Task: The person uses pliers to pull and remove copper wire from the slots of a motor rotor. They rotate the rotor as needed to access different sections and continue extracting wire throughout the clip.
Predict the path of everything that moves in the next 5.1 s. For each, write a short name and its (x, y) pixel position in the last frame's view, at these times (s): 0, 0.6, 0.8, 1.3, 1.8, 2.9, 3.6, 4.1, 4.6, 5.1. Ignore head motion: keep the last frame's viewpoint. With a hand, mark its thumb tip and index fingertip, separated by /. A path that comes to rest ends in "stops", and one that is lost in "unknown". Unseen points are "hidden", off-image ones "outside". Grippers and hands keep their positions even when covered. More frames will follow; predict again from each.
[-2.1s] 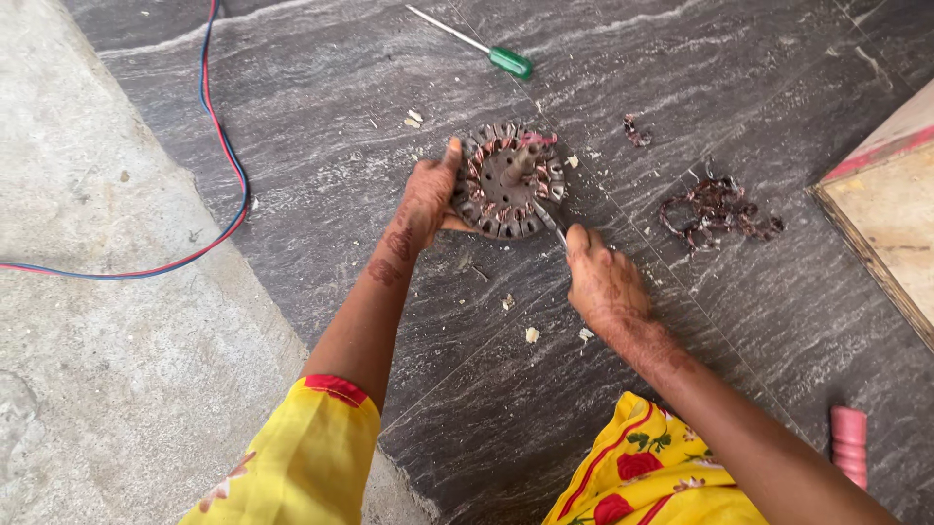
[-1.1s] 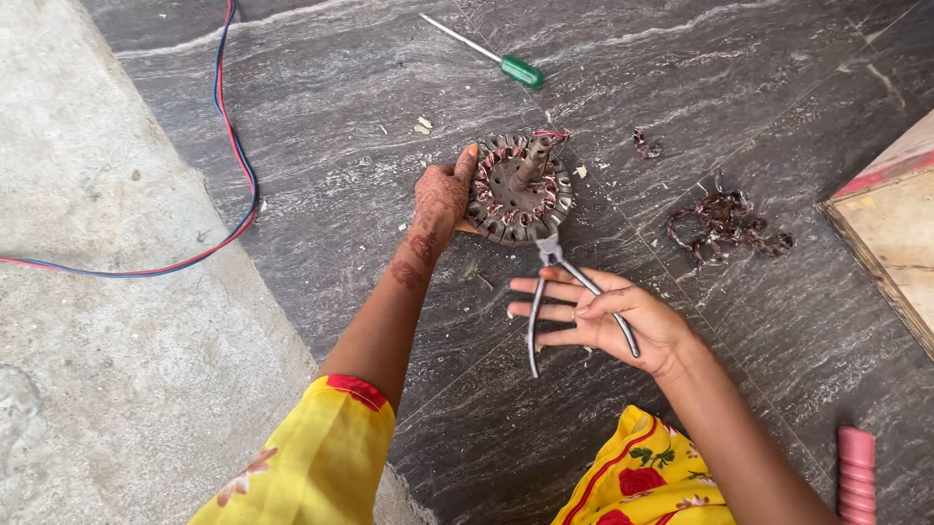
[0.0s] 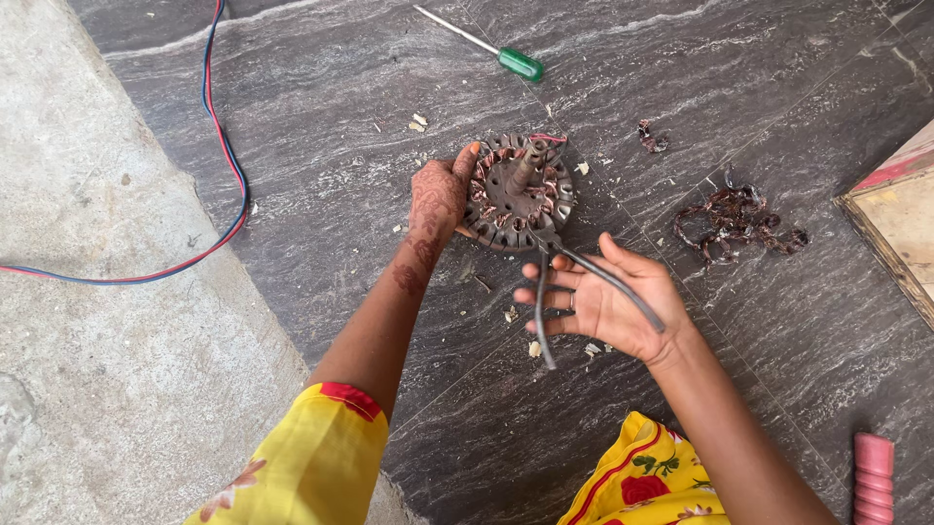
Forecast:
round motor rotor with copper windings: (517, 193) (521, 197) (522, 191) (520, 206) (517, 210) (513, 211) (514, 210) (512, 214) stops
metal pliers: (563, 274) (561, 281) (558, 276) (550, 293) (563, 289) (571, 292) (565, 288) (557, 296) (547, 329) (563, 314)
left hand: (476, 144)/(468, 178) (480, 144)/(469, 189) (480, 143)/(468, 184) (489, 151)/(477, 179) (487, 148)/(474, 173) (481, 151)/(470, 178) (483, 152)/(481, 180) (487, 157)/(478, 183) (496, 150)/(479, 176) (485, 156)/(481, 165)
right hand: (604, 234)/(561, 267) (565, 259)/(563, 275) (554, 277)/(568, 283) (558, 299)/(543, 295) (586, 254)/(570, 290) (615, 288)/(578, 288) (602, 296)/(578, 292) (585, 309)/(570, 300) (576, 360)/(528, 320) (579, 342)/(540, 308)

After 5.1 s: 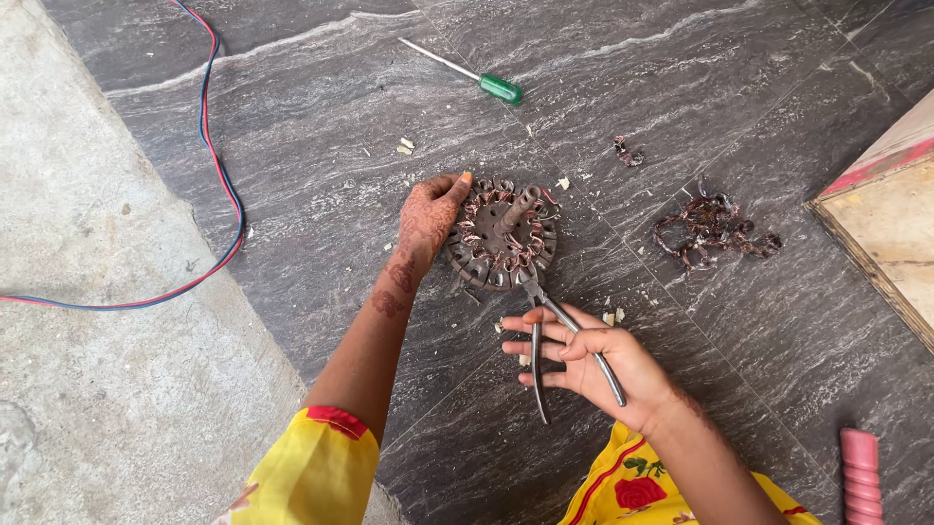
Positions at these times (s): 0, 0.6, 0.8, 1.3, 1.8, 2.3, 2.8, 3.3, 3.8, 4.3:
round motor rotor with copper windings: (501, 233) (502, 233) (505, 231) (490, 209) (488, 212) (489, 213) (489, 209) (487, 206) (472, 203) (476, 206)
metal pliers: (552, 324) (571, 295) (568, 293) (531, 295) (507, 306) (503, 320) (522, 273) (546, 275) (524, 265) (525, 265)
left hand: (471, 175)/(469, 184) (477, 178)/(470, 188) (478, 173)/(469, 185) (445, 156)/(444, 156) (449, 151)/(454, 156) (444, 155)/(452, 158) (448, 150)/(451, 155) (454, 154)/(448, 155) (431, 160)/(432, 160) (436, 162)/(436, 162)
right hand: (568, 350)/(530, 319) (569, 282)/(554, 295) (550, 268)/(560, 291) (514, 265)/(519, 289) (497, 271)/(516, 303) (510, 275)/(511, 300) (518, 304)/(492, 270) (536, 281)/(518, 258) (509, 289)/(503, 265) (509, 295)/(503, 268)

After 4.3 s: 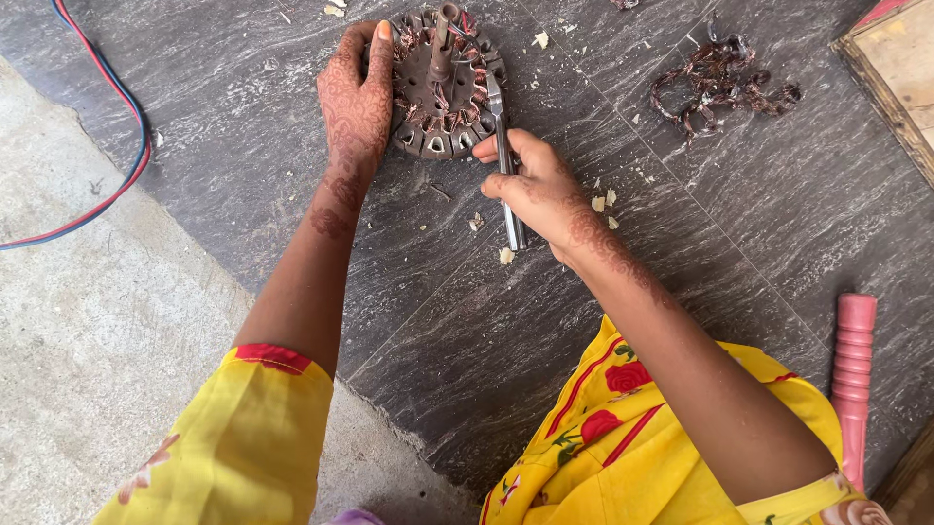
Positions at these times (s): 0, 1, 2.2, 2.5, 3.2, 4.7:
round motor rotor with copper windings: (442, 86) (447, 87) (448, 158) (449, 157) (450, 157) (407, 21)
metal pliers: (504, 153) (488, 145) (509, 220) (494, 251) (492, 268) (442, 122)
left hand: (384, 31)/(387, 33) (392, 37)/(385, 21) (429, 90)/(431, 84) (434, 90)/(435, 82) (432, 91)/(432, 87) (361, 34)/(333, 13)
right hand: (488, 190)/(479, 159) (489, 206)/(485, 167) (527, 252)/(507, 251) (495, 263)/(484, 254) (515, 305)/(472, 261) (451, 119)/(419, 102)

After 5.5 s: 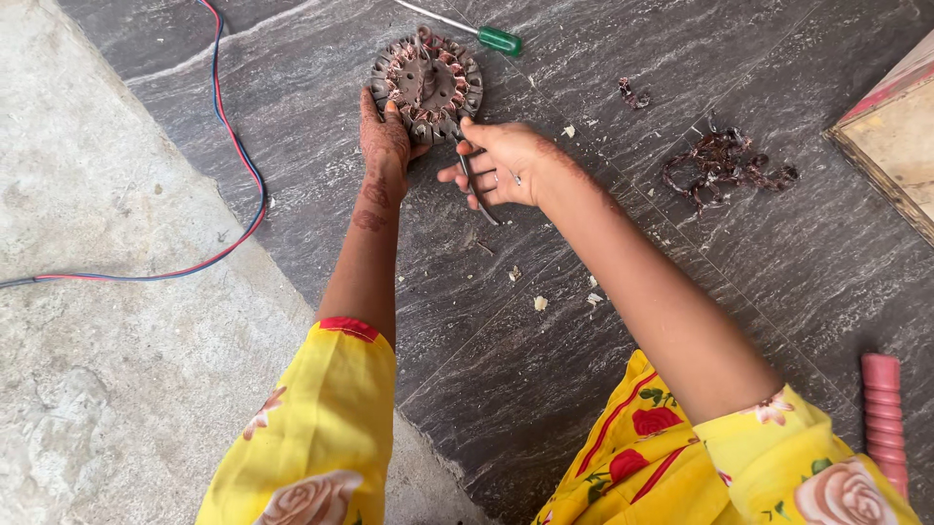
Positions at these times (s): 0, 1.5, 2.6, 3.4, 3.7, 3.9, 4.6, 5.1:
round motor rotor with copper windings: (426, 88) (439, 105) (449, 113) stops
metal pliers: (467, 157) (471, 186) (472, 192) (453, 187) (466, 195) (463, 192) (467, 187) (470, 187)
left hand: (393, 97)/(365, 78) (404, 120)/(384, 104) (410, 124)/(392, 107) (414, 123)/(398, 107) (416, 126)/(397, 108) (414, 118)/(401, 105) (438, 121)/(406, 122) (437, 118)/(406, 119)
right hand: (465, 120)/(467, 152) (476, 202)/(454, 174) (486, 167)/(481, 187) (467, 207)/(450, 161) (479, 172)/(468, 182) (482, 161)/(473, 186) (483, 156)/(480, 190) (476, 158)/(473, 189)

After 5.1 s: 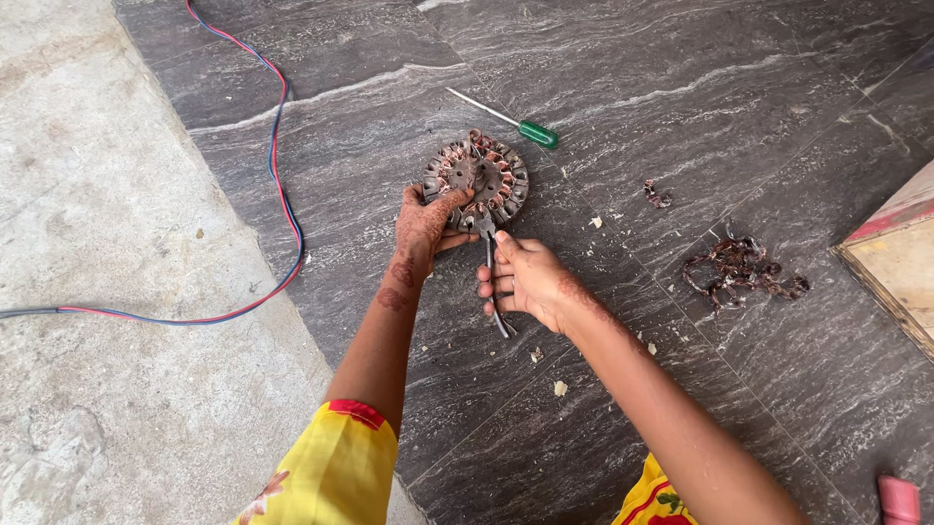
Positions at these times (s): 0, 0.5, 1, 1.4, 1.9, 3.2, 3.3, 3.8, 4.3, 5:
round motor rotor with copper windings: (476, 185) (486, 192) (488, 190) (488, 192) (490, 193) (495, 192) (494, 194) (497, 193) stops
metal pliers: (493, 260) (509, 281) (535, 265) (542, 260) (543, 257) (544, 260) (547, 258) (537, 263) (533, 277) (537, 270)
left hand: (468, 192)/(437, 188) (443, 183)/(471, 214) (451, 195)/(451, 197) (454, 194)/(448, 192) (454, 191)/(448, 187) (456, 193)/(454, 197) (455, 188)/(460, 190) (458, 191)/(453, 189) (460, 197)/(450, 199) (459, 199)/(452, 197)
right hand: (502, 233)/(496, 261) (511, 294)/(486, 268) (534, 263)/(512, 261) (547, 273)/(520, 262) (543, 264)/(518, 259) (525, 250)/(512, 256) (525, 245)/(520, 260) (530, 229)/(549, 261) (542, 253)/(527, 266) (540, 256)/(527, 260)

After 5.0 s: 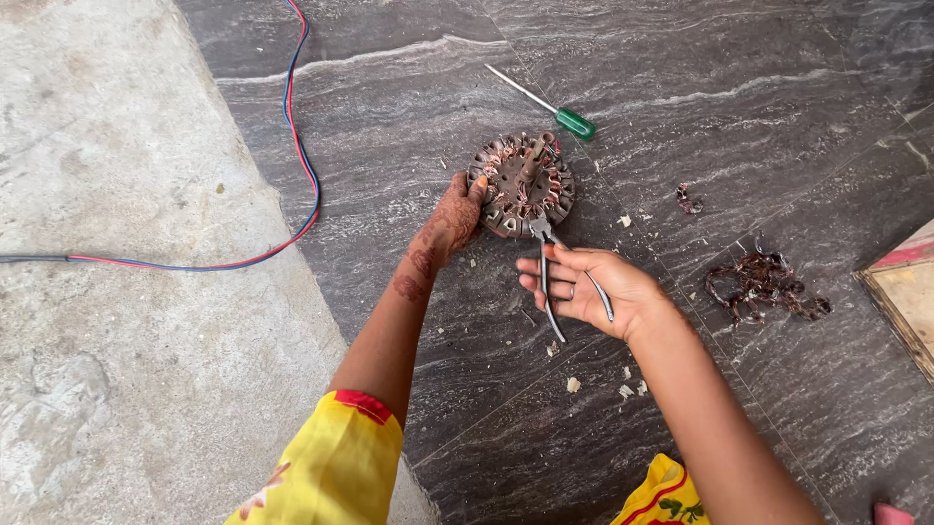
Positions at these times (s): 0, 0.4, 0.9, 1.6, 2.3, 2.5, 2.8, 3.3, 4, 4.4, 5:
round motor rotor with copper windings: (521, 187) (521, 187) (525, 201) (529, 205) (529, 204) (528, 203) (527, 202) (526, 203) stops
metal pliers: (555, 262) (543, 266) (540, 280) (510, 288) (508, 285) (504, 284) (507, 282) (499, 284) (511, 277) (511, 278) (520, 277)
right hand: (560, 249)/(546, 252) (548, 246)/(531, 244) (543, 273)/(522, 271) (523, 289)/(505, 263) (531, 291)/(501, 256) (526, 294)/(500, 259) (527, 303)/(508, 258) (520, 314)/(491, 261) (523, 287)/(507, 259) (529, 284)/(514, 264) (534, 284)/(518, 266)

